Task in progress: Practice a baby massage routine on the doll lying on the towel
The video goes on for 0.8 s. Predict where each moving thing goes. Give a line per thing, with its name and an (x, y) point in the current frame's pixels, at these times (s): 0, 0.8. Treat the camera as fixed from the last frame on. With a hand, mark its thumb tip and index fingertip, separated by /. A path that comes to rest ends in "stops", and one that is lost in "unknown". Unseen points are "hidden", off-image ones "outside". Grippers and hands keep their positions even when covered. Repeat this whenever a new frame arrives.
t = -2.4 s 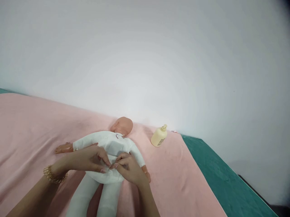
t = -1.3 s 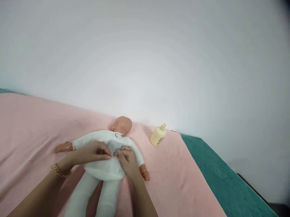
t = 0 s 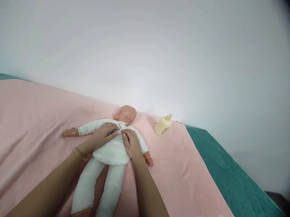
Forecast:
left hand: (120, 133)/(120, 131) (120, 134)/(120, 124)

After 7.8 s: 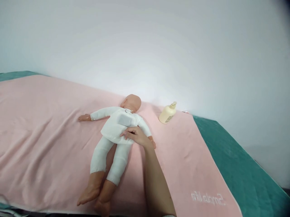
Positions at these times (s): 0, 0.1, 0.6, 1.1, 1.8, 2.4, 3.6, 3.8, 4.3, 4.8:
right hand: (123, 132)/(120, 137) (123, 132)/(121, 137) (124, 134)/(121, 138) (125, 137)/(120, 139) (127, 135)/(120, 136) (125, 137)/(121, 133) (125, 137)/(122, 132) (136, 126)/(129, 126) (131, 118)/(127, 121) (129, 117)/(125, 118)

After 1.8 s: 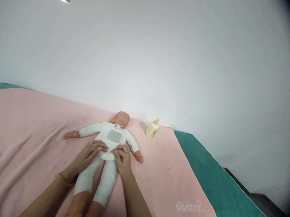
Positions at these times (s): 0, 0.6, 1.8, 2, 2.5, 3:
left hand: (100, 149)/(106, 152) (101, 152)/(107, 147) (102, 151)/(108, 147) (103, 137)/(108, 140) (116, 131)/(113, 136) (114, 131)/(115, 133)
right hand: (116, 150)/(109, 151) (114, 152)/(110, 148) (114, 152)/(111, 148) (125, 141)/(118, 141) (120, 133)/(116, 136) (118, 133)/(114, 134)

